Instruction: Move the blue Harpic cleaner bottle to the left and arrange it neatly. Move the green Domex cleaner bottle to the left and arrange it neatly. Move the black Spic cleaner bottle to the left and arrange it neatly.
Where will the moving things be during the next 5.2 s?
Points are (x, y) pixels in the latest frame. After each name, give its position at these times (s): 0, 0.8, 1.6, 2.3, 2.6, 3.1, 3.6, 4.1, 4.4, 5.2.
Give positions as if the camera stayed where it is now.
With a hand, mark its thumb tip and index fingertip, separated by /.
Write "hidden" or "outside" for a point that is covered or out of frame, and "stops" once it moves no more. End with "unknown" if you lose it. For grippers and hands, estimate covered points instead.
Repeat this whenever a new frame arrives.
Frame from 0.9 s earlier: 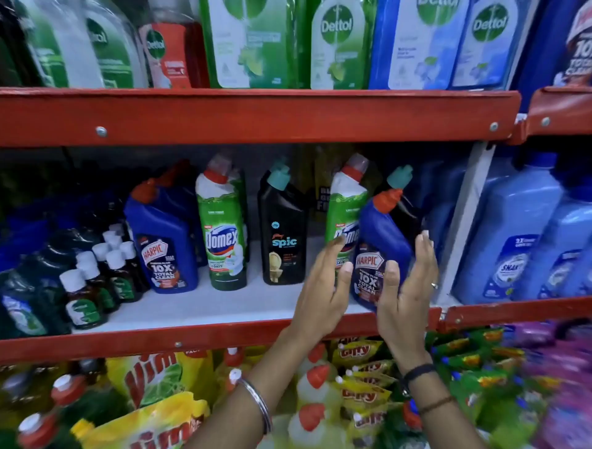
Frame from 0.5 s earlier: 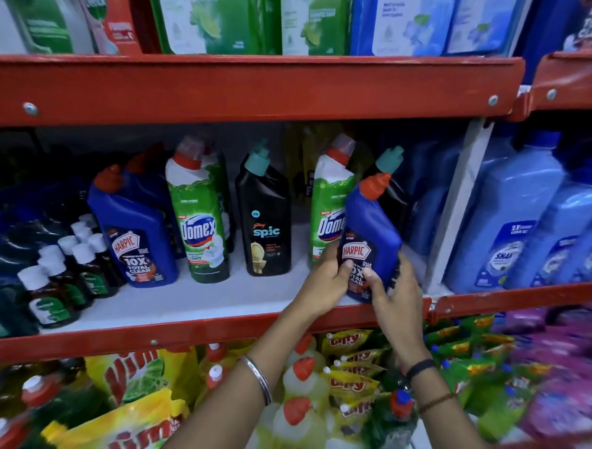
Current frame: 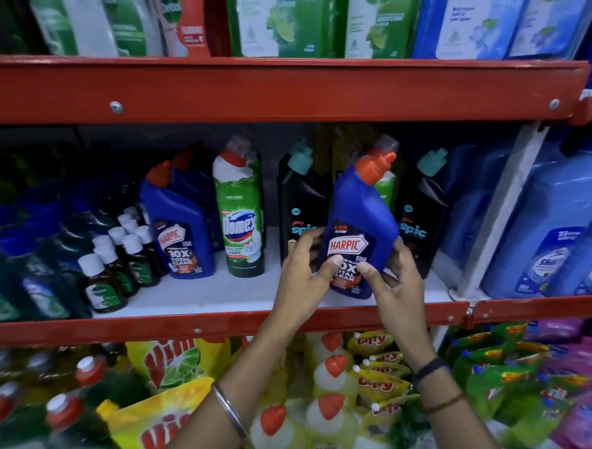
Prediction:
blue Harpic cleaner bottle: (359, 227) (167, 236) (161, 245) stops
green Domex cleaner bottle: (384, 181) (384, 181) (384, 181) (369, 206) (373, 211) (304, 218) (232, 226) stops
left hand: (342, 256)/(331, 230) (153, 264)/(142, 243) (208, 271)/(191, 248) (354, 240)/(342, 220) (356, 242)/(349, 222) (289, 256)/(280, 232) (213, 272)/(205, 237) (216, 273)/(206, 233) (232, 272)/(210, 239) (391, 230)/(385, 216)
right hand: (360, 261)/(377, 235) (174, 265)/(192, 238) (268, 257)/(267, 246) (374, 242)/(378, 221) (374, 247)/(379, 225) (313, 263)/(321, 238) (242, 267)/(254, 245) (239, 263)/(256, 243) (256, 261)/(268, 241) (417, 247)/(444, 230)

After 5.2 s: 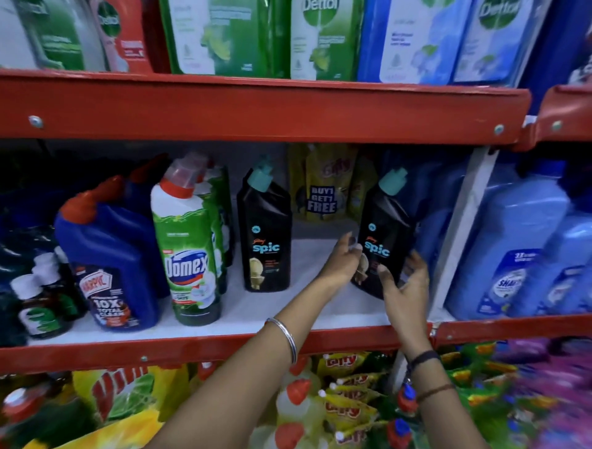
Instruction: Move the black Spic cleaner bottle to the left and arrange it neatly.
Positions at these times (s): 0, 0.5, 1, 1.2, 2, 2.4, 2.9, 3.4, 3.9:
black Spic cleaner bottle: (383, 237) (363, 235) (274, 243) (262, 250) (263, 253) stops
left hand: (357, 248)/(352, 233) (344, 257)/(343, 244) (254, 271)/(245, 248) (244, 275)/(233, 256) (243, 284)/(229, 248) (135, 302)/(159, 267) (100, 294)/(154, 249) (49, 321)/(95, 275) (5, 296)/(58, 258)
right hand: (381, 266)/(409, 249) (370, 260)/(382, 238) (282, 275)/(291, 249) (272, 281)/(281, 257) (311, 268)/(289, 263) (253, 302)/(237, 277) (202, 288)/(207, 258) (160, 318)/(180, 277) (119, 290)/(141, 262)

